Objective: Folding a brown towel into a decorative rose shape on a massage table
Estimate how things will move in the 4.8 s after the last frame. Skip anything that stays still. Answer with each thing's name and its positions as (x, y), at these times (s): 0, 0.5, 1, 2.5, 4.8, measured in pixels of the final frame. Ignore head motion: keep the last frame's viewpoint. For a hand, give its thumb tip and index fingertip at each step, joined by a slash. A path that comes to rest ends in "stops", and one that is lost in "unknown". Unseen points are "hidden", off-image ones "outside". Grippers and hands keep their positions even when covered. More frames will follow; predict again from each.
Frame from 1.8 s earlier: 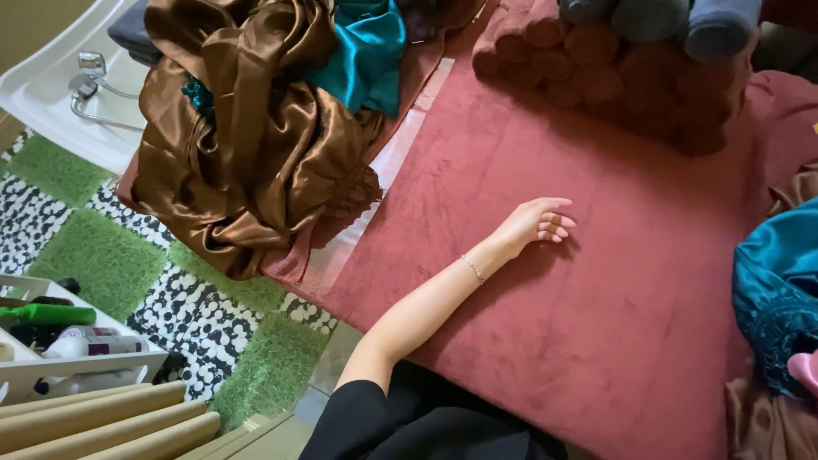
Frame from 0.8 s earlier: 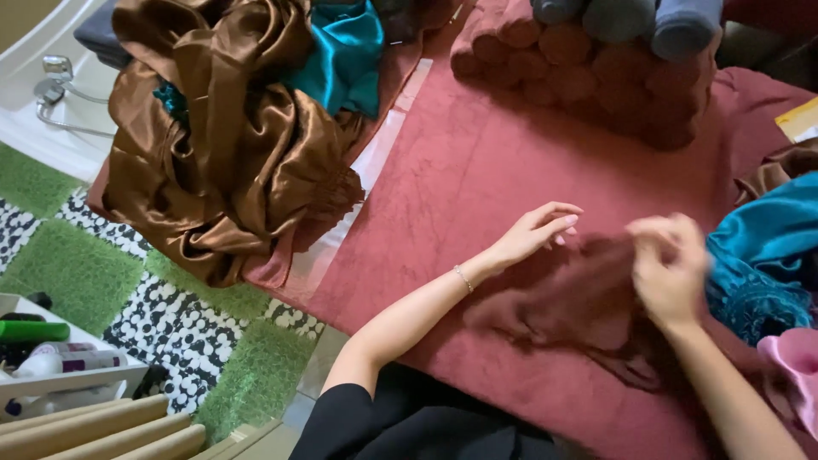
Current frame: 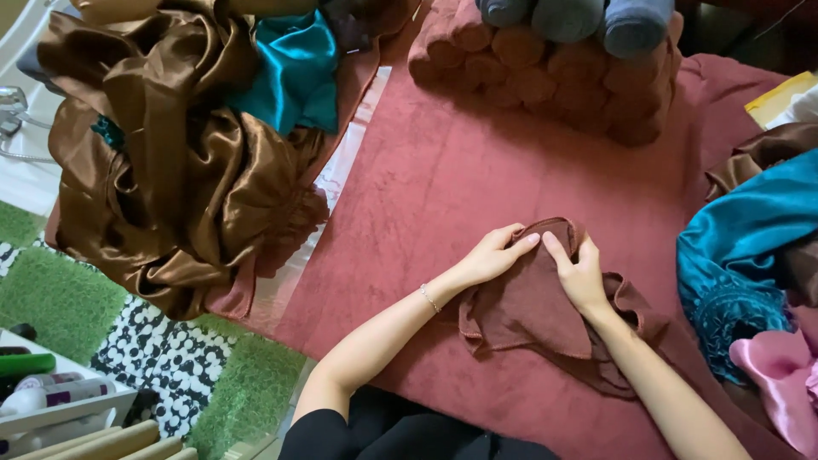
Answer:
brown towel: (547, 307) (544, 310) (547, 306) (532, 373) (531, 249)
left hand: (540, 239)/(536, 246) (519, 225)/(531, 232) (523, 230)/(528, 227) (435, 316)/(436, 307) (256, 282)/(274, 275)
right hand: (547, 238)/(552, 227) (542, 238)/(543, 233) (532, 242)/(546, 251) (558, 354)/(562, 331) (760, 351)/(784, 329)

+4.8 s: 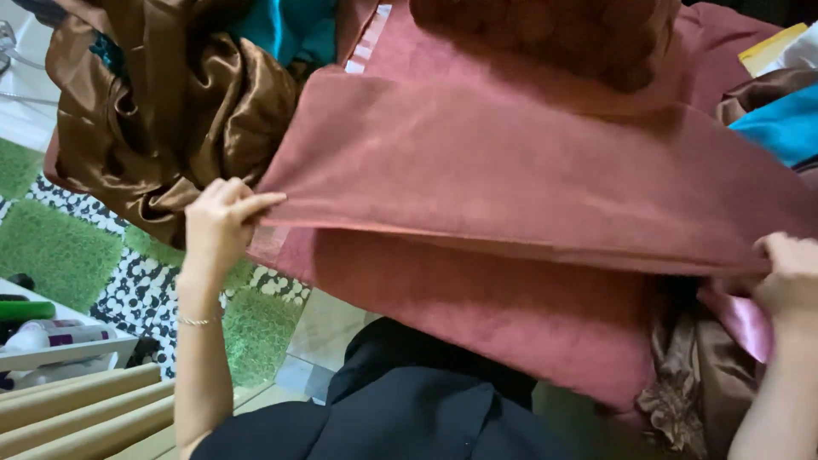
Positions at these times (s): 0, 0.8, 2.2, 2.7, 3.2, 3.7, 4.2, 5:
brown towel: (524, 179) (495, 244) (518, 224) (526, 225) (530, 237) (530, 244) (537, 239) (525, 235)
left hand: (260, 200)/(277, 193) (241, 304)/(254, 290) (314, 129)/(305, 131) (322, 124)/(305, 124) (321, 122)/(306, 123) (321, 122)/(304, 121) (326, 118)/(306, 111) (284, 119)/(312, 110)
right hand: (731, 284)/(754, 262) (622, 360)/(640, 324) (476, 151)/(499, 169) (485, 153)/(504, 167) (490, 154)/(494, 155) (499, 160)/(491, 151) (432, 250)/(445, 221) (451, 320)/(449, 299)

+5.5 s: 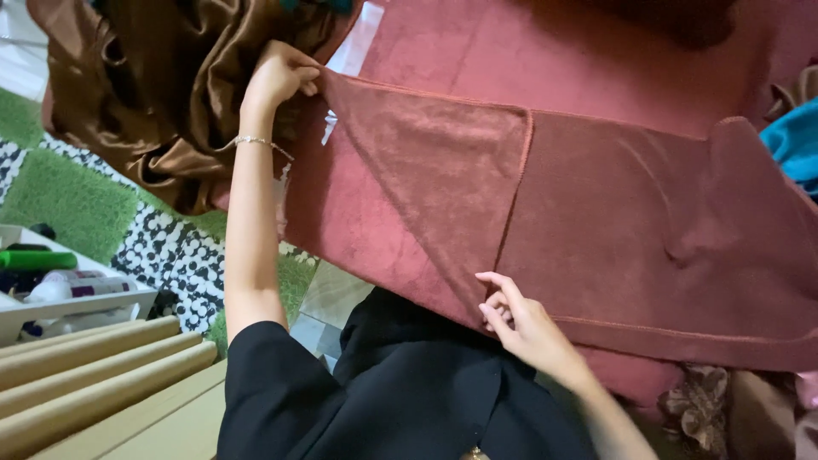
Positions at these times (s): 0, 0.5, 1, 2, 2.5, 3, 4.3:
brown towel: (569, 220) (564, 217) (563, 217) (581, 233) (581, 232) (573, 233) (560, 226)
left hand: (317, 69)/(322, 71) (321, 66)/(322, 81) (321, 72)/(319, 76) (523, 168)/(537, 133) (526, 174)/(540, 135) (528, 189)/(538, 134) (292, 50)/(292, 37)
right hand: (484, 307)/(479, 279) (526, 111)/(537, 121) (536, 112)/(557, 111) (470, 310)/(497, 315) (481, 337)/(505, 336) (454, 336)/(463, 269) (448, 284)/(448, 276)

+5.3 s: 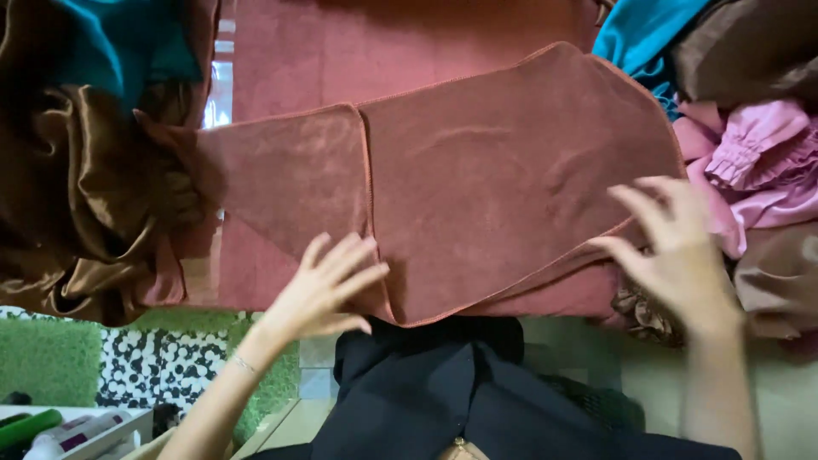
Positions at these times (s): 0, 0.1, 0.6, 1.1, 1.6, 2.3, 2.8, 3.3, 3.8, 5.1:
brown towel: (441, 189) (444, 191) (444, 191) (449, 188) (448, 186) (428, 152) (427, 146) (425, 142) stops
left hand: (371, 328)/(384, 263) (382, 330)/(400, 281) (390, 306)/(408, 283) (392, 303)/(408, 281) (395, 300)/(407, 274) (346, 139)/(325, 157) (345, 120)/(333, 128) (345, 113)/(323, 128) (346, 111)/(328, 122) (406, 145)/(380, 96)
right hand: (591, 244)/(608, 194) (630, 255)/(644, 203) (595, 56)/(598, 55) (635, 40)/(661, 13) (657, 241)/(660, 211) (630, 44)/(630, 51) (612, 31)/(624, 33) (609, 50)/(633, 47) (627, 35)/(642, 57) (615, 27)/(641, 48)

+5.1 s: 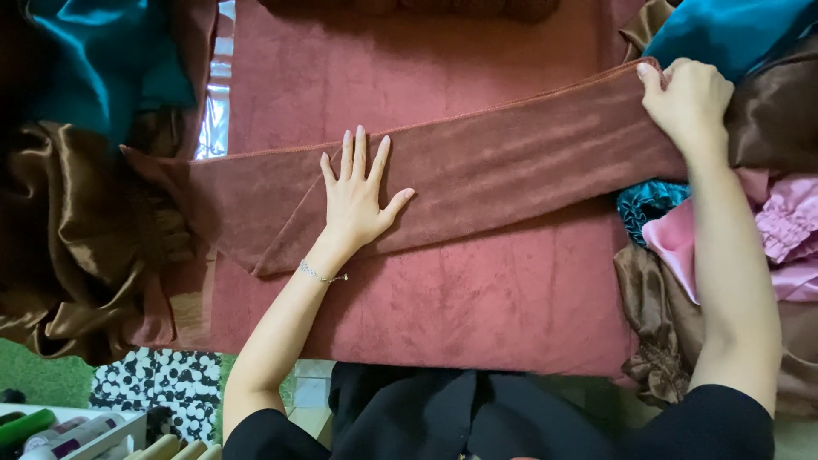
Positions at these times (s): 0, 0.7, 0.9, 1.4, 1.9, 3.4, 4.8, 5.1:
brown towel: (428, 181) (433, 183) (430, 182) (431, 183) (429, 186) (420, 184) (454, 237) (445, 227)
left hand: (412, 191)/(386, 138) (412, 193)/(386, 140) (411, 193)/(386, 141) (411, 193)/(386, 141) (414, 192)/(387, 141) (271, 267)/(271, 253) (336, 88)/(314, 73) (249, 110)/(213, 102)
right hand: (644, 68)/(671, 93) (669, 116)/(681, 128) (660, 122)/(702, 117) (633, 68)/(642, 60) (640, 94)/(641, 47) (660, 154)/(644, 137) (622, 326)/(626, 326) (628, 320)/(627, 319)

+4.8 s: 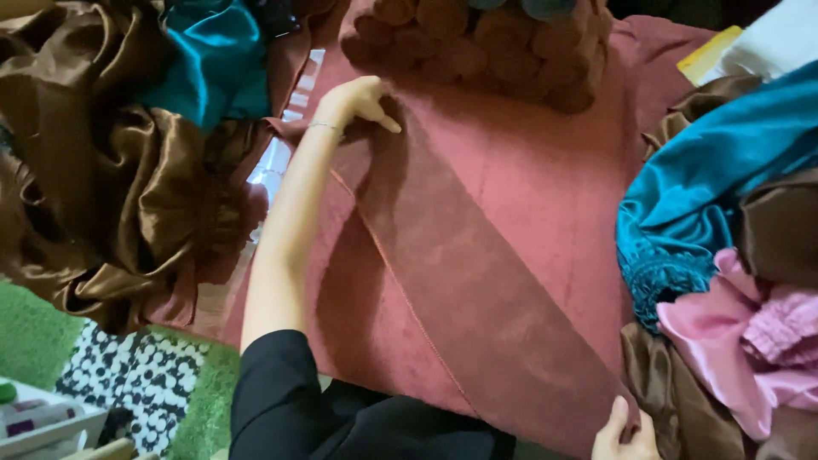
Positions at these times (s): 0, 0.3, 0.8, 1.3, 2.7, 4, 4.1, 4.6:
brown towel: (473, 281) (465, 270) (455, 267) (457, 270) (444, 301) (449, 275) stops
left hand: (394, 131)/(378, 116) (316, 134)/(287, 122) (288, 83)/(287, 78) (357, 134)/(353, 110) outside/(586, 454) outside/(523, 441) outside/(524, 444) (517, 459)/(521, 452)
right hand: (622, 401)/(626, 403) (627, 398)/(626, 399) (627, 408)/(629, 405) (611, 400)/(628, 407) outside/(610, 451) (612, 419)/(597, 405) (611, 414)/(599, 405) (610, 411)/(601, 402)

